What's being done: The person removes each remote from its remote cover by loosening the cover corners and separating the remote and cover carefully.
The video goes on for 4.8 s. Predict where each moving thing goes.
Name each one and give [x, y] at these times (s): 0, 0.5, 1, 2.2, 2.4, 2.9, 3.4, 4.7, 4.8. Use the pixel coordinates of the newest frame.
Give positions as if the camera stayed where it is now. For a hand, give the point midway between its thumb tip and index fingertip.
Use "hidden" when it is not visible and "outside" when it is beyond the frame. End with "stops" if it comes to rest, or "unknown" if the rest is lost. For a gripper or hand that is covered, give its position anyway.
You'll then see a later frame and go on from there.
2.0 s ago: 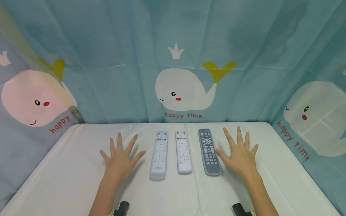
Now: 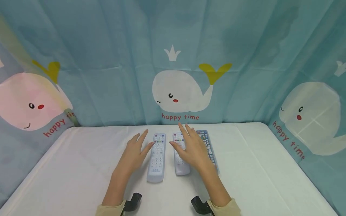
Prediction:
left hand: [145, 137] [148, 138] [144, 138] [145, 148] [146, 150] [147, 153] [147, 152] [146, 146] [146, 146]
right hand: [172, 134] [165, 133] [165, 133] [158, 147] [158, 149] [158, 154] [158, 153] [159, 146] [159, 146]

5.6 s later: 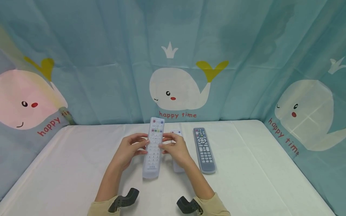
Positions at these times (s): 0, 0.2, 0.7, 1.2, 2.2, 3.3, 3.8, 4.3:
white remote control: [154, 147] [155, 145] [155, 141] [158, 140] [154, 144] [152, 147] [150, 149] [149, 151]
translucent silicone remote cover: [154, 148] [155, 147] [155, 142] [158, 140] [154, 144] [152, 147] [150, 149] [149, 150]
left hand: [144, 139] [143, 138] [142, 136] [144, 138] [141, 138] [140, 136] [137, 135] [136, 135]
right hand: [156, 141] [158, 138] [160, 136] [159, 136] [156, 139] [153, 138] [152, 137] [151, 135]

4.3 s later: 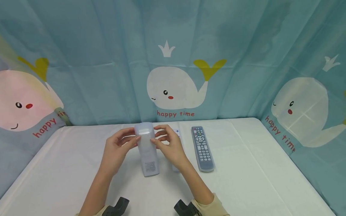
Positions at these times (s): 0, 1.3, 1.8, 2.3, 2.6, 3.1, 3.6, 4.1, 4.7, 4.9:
left hand: [134, 134] [134, 134] [133, 137] [133, 136] [132, 135] [132, 135] [132, 134] [133, 134] [134, 141] [134, 143]

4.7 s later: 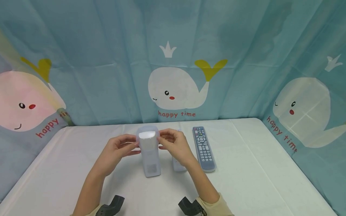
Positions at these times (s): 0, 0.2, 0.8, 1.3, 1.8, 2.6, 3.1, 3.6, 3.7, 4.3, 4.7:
left hand: [135, 142] [136, 143] [137, 148] [138, 151] [138, 154] [139, 157] [139, 160] [139, 164] [139, 165] [141, 163] [142, 159]
right hand: [153, 137] [153, 139] [151, 144] [152, 149] [153, 151] [153, 155] [154, 158] [155, 162] [155, 163] [154, 162] [155, 159]

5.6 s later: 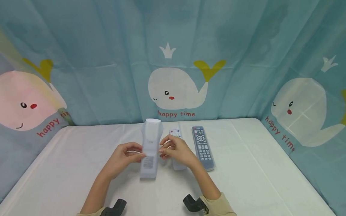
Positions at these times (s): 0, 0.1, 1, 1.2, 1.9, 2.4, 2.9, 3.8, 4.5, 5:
white remote control: [151, 148] [152, 149] [149, 154] [147, 156] [152, 157] [153, 154] [153, 148] [154, 146] [157, 144] [158, 143]
translucent silicone remote cover: [151, 149] [151, 151] [147, 155] [145, 157] [149, 158] [150, 154] [149, 150] [148, 149] [146, 149] [145, 150]
left hand: [141, 153] [140, 155] [137, 158] [136, 157] [140, 157] [133, 159] [123, 155] [121, 154] [119, 154] [118, 154]
right hand: [156, 149] [158, 148] [165, 137] [164, 138] [162, 141] [166, 138] [169, 136] [170, 134] [174, 133] [174, 133]

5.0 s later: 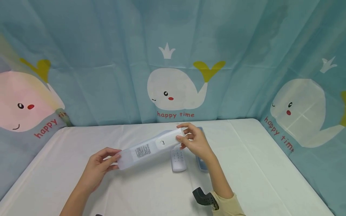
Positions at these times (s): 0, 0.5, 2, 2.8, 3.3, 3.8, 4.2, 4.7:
white remote control: [157, 144] [157, 144] [162, 142] [167, 139] [170, 138] [172, 137] [167, 139] [164, 140]
translucent silicone remote cover: [144, 151] [144, 151] [140, 151] [138, 151] [137, 151] [140, 152] [137, 157] [135, 157]
left hand: [117, 155] [116, 155] [111, 154] [109, 155] [108, 155] [113, 157] [122, 159] [125, 159]
right hand: [174, 134] [174, 134] [178, 132] [183, 130] [186, 129] [186, 127] [182, 128] [177, 131]

